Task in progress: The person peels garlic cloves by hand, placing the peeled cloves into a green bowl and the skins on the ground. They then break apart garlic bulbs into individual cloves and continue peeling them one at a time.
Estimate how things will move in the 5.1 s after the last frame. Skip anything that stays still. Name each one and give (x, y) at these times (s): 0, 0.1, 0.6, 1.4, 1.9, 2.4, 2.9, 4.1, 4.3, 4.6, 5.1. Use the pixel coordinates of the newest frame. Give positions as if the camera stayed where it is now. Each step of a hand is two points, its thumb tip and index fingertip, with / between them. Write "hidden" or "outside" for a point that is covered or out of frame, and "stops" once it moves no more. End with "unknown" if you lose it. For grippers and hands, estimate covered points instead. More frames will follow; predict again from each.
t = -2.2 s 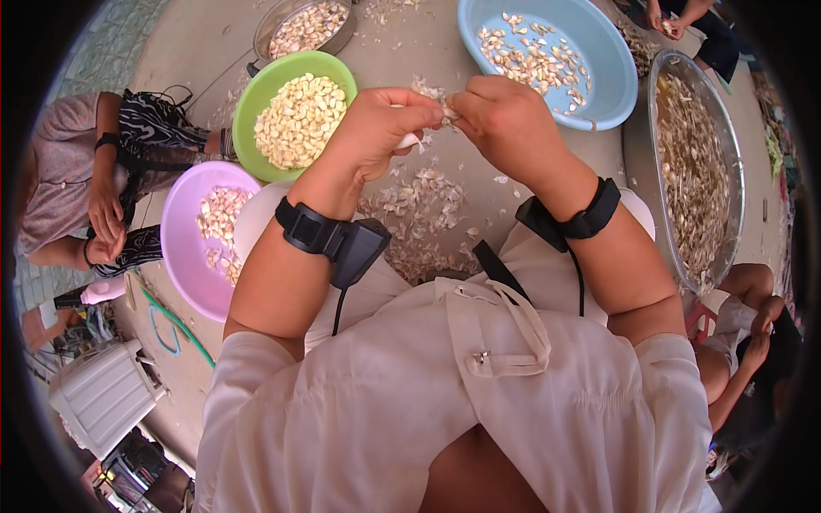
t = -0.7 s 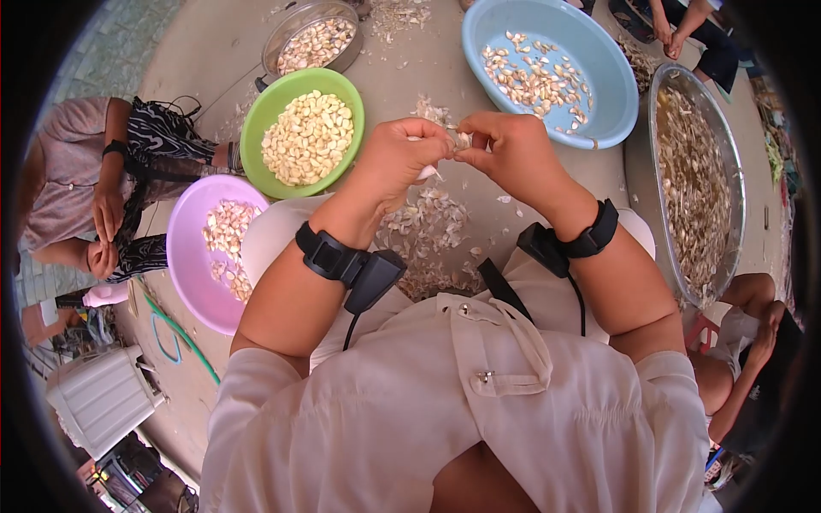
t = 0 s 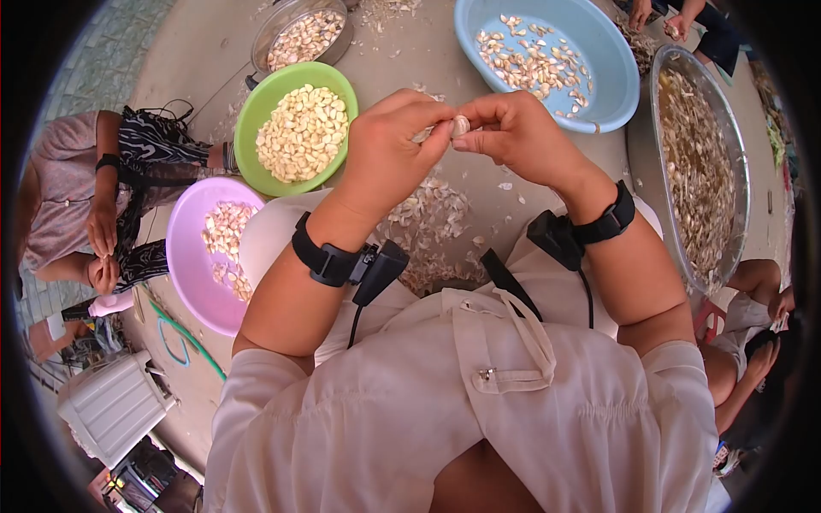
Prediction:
garlic clove: (460, 126) (462, 129) (455, 129) (471, 98) (445, 120) (455, 117) (460, 114) (456, 130) (461, 136) (475, 121) (453, 118)
handful of unpeeled garlic cloves: (422, 135) (420, 134) (413, 131) (400, 127) (402, 127) (423, 150) (426, 159) (421, 135) (421, 135) (421, 141) (403, 127)
left hand: (446, 125)/(449, 110) (449, 130)/(452, 118) (439, 127)/(439, 121) (440, 128)/(440, 124) (438, 127)/(438, 125) (446, 121)/(448, 116) (453, 128)/(453, 126) (450, 141)/(454, 142) (450, 139)/(449, 139) (461, 155)/(456, 151) (445, 122)/(442, 120)
right hand: (460, 142)/(455, 132) (460, 146)/(459, 136) (453, 143)/(446, 136) (476, 115)/(457, 90) (459, 130)/(438, 103) (467, 122)/(446, 106) (461, 117)/(443, 101) (463, 126)/(455, 127) (468, 125)/(455, 131) (482, 105)/(464, 116) (463, 103)/(450, 120)

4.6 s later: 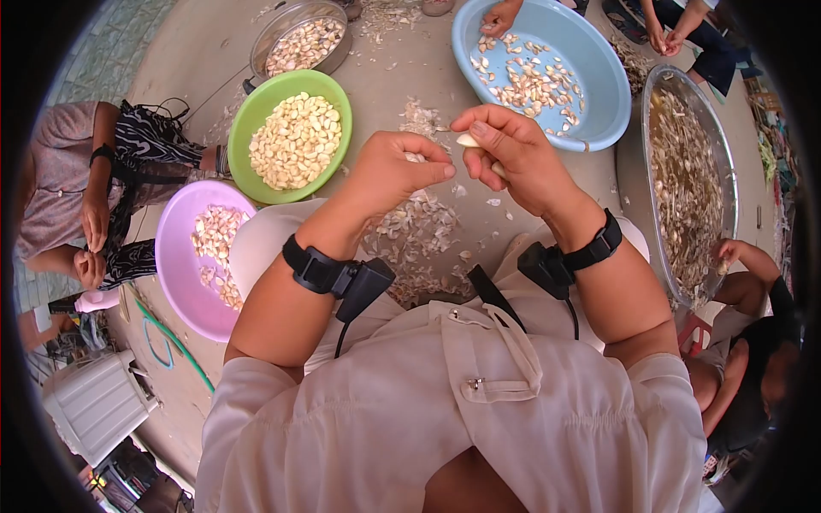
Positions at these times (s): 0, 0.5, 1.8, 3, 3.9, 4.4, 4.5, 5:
garlic clove: (468, 140) (447, 136) (444, 150) (438, 147) (470, 146) (468, 150) hidden hidden
garlic clove: hidden hidden hidden hidden hidden (428, 146) (433, 134) (447, 138)
handful of unpeeled garlic cloves: (414, 156) (398, 143) (398, 150) (394, 151) (393, 175) (412, 165) (408, 153) (391, 144)
left hand: (453, 172)/(448, 168) (439, 139)/(436, 137) (434, 155)/(436, 155) (429, 153)/(429, 152) (415, 137)/(423, 153) (413, 113)/(438, 131) (412, 111)/(435, 125) (435, 143)/(439, 141)
right hand: (476, 125)/(457, 134) (458, 122)/(444, 137) (448, 148)/(439, 148) (444, 154)/(435, 145) (468, 122)/(449, 130) (433, 153)/(433, 143) (449, 134)/(446, 135) (458, 122)/(436, 123)

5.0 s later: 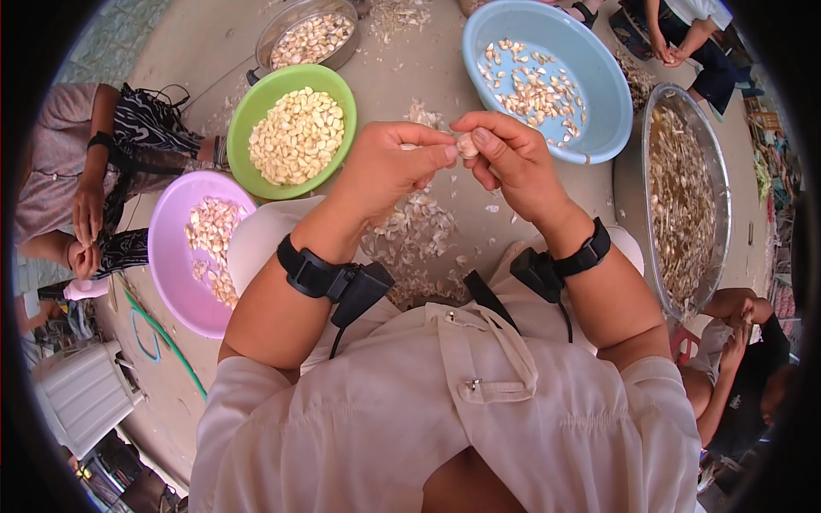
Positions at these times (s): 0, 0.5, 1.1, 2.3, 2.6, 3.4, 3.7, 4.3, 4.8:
garlic clove: (467, 146) (464, 153) (471, 133) (466, 146) (486, 131) (468, 147) (470, 148) (473, 150) (480, 151)
handful of unpeeled garlic cloves: (410, 147) (418, 150) (418, 151) (416, 142) (418, 167) (423, 153) (428, 159) (426, 158) (422, 161)
left hand: (455, 150)/(458, 149) (453, 161)/(455, 163) (459, 159)/(465, 158) (451, 146)/(451, 144) (444, 138)/(449, 134) (457, 160)/(458, 159) (460, 170)/(460, 169) (458, 174)/(462, 171) (454, 181)/(462, 172)
right hand: (479, 131)/(456, 130) (472, 142)/(451, 141) (483, 128)/(454, 125) (472, 156)/(457, 137) (499, 133)/(481, 114) (475, 150)/(465, 138) (481, 136)/(461, 137) (481, 156)/(451, 147) (498, 146)/(457, 138)

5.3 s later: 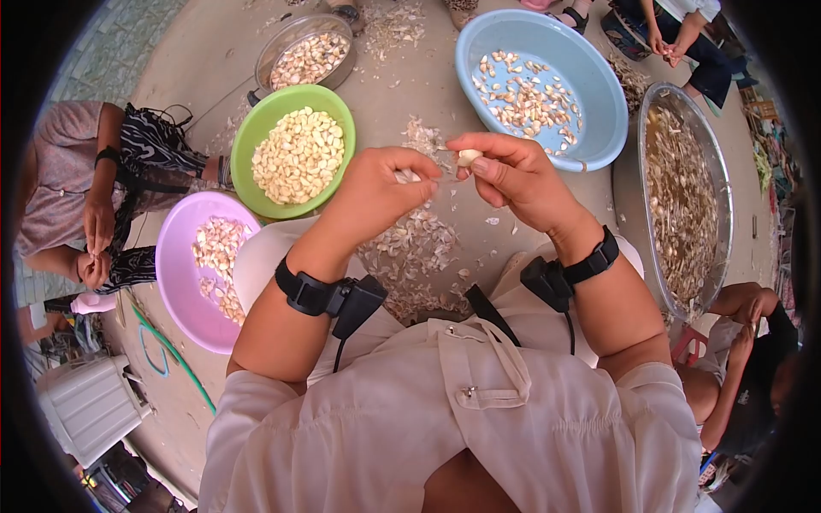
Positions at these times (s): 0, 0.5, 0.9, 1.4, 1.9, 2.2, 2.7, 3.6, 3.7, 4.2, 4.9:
garlic clove: (468, 158) (449, 165) (453, 171) (452, 171) (447, 172) (458, 167) (463, 158) (459, 171) (460, 168) (465, 162) (465, 162)
left hand: (443, 189)/(434, 181) (441, 175)/(435, 164) (437, 176)/(437, 171) (439, 177)/(439, 172) (431, 175)/(433, 174) (435, 172)/(437, 169) (428, 160)/(430, 162) (437, 174)/(435, 171) (436, 174)/(434, 170) (429, 169)/(430, 164) (443, 174)/(441, 168)
right hand: (476, 164)/(452, 148) (458, 172)/(445, 155) (461, 179)/(449, 164) (466, 179)/(453, 164) (461, 181)/(450, 164) (464, 181)/(454, 162) (469, 157)/(453, 154) (459, 181)/(457, 164) (458, 182)/(456, 163) (470, 161)/(459, 161) (469, 169)/(455, 155)

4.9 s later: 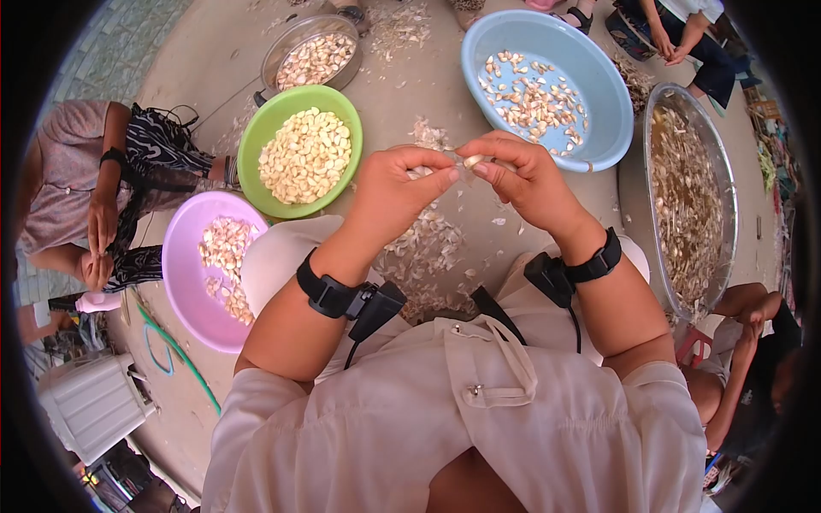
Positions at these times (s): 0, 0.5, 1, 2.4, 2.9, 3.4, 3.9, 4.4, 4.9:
left hand: (452, 174)/(449, 168) (453, 175)/(455, 170) (452, 174)/(454, 172) (456, 178)/(456, 180) (455, 188)/(457, 182) (443, 181)/(442, 180) (444, 170)/(446, 166) (433, 157)/(435, 153) (457, 173)/(456, 168)
right hand: (478, 169)/(463, 155) (470, 174)/(457, 157) (470, 173)/(458, 160) (475, 183)/(465, 168) (480, 184)/(470, 172) (469, 183)/(460, 169) (485, 163)/(472, 159) (492, 148)/(467, 145) (478, 164)/(460, 157)

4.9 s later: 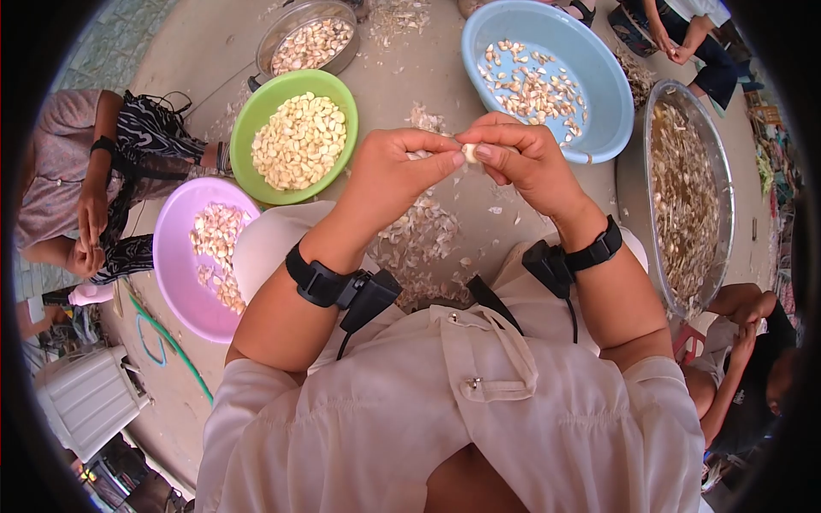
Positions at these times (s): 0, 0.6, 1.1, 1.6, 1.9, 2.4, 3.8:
garlic clove: (470, 153) (465, 149) (461, 144) (472, 137) (478, 131) (462, 139) (473, 141)
handful of unpeeled garlic cloves: (418, 155) (417, 148) (415, 143) (413, 166) (410, 148) (423, 154) (444, 166)
left hand: (459, 158)/(458, 154) (454, 149)/(453, 145) (449, 142)/(448, 143) (439, 127)/(442, 139) (449, 153)/(444, 147) (450, 153)/(448, 143) (456, 120)/(471, 148)
right hand: (481, 150)/(463, 142) (473, 145)/(454, 139) (469, 149)/(449, 139) (484, 130)/(456, 124) (491, 130)/(462, 120) (469, 147)/(453, 130) (489, 138)/(475, 129)

